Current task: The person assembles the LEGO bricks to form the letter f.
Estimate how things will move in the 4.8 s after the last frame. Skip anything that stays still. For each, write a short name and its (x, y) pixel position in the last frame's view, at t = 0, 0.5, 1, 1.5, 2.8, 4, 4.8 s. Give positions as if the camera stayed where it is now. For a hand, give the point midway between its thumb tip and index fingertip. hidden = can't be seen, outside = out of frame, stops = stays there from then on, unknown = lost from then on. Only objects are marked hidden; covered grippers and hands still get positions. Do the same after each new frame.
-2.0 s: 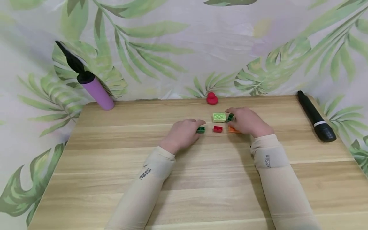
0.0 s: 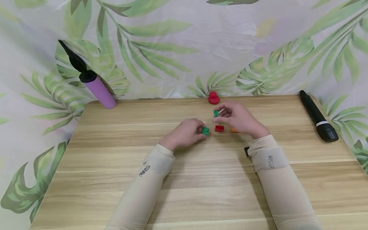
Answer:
small dark green LEGO brick: (216, 114) (212, 117) (208, 121) (203, 128) stops
right hand: (206, 115) (205, 119) (200, 124) (196, 130) stops

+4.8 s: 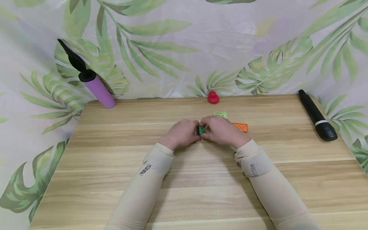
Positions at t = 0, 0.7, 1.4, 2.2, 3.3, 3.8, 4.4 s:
flat orange LEGO plate: (240, 127) (240, 127) (240, 127) (219, 112) (206, 121) (205, 126) (205, 128)
left hand: (192, 135) (193, 134) (194, 133) (195, 120) (193, 123) (192, 128) (192, 129)
right hand: (194, 131) (224, 109) (230, 120) (214, 113) (199, 124) (198, 129) (198, 130)

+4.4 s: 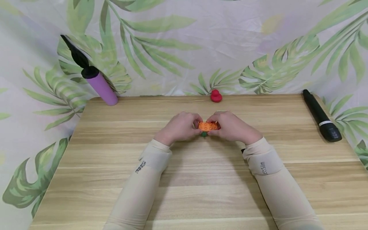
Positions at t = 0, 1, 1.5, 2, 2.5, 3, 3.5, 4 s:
right hand: (201, 129) (201, 130) (201, 129) (204, 125) (227, 107) (228, 105) (216, 117) (211, 128)

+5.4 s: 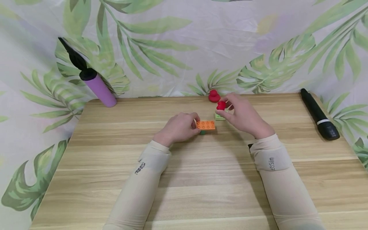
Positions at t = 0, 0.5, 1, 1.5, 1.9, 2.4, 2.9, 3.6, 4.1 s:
small red LEGO brick: (221, 105) (220, 105) (208, 115) (204, 121) stops
right hand: (212, 108) (209, 107) (200, 117) (195, 125) (195, 125) (195, 125) (195, 125) (196, 125) (215, 112)

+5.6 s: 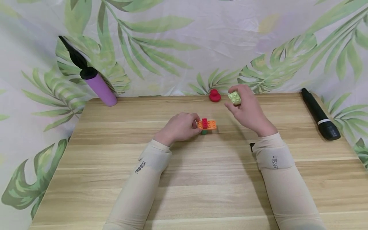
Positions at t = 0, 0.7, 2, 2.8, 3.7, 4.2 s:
light green LEGO brick: (234, 98) (229, 97) (209, 119) (209, 120) (210, 120) (211, 115)
right hand: (221, 98) (218, 96) (200, 122) (200, 122) (200, 122) (201, 114)

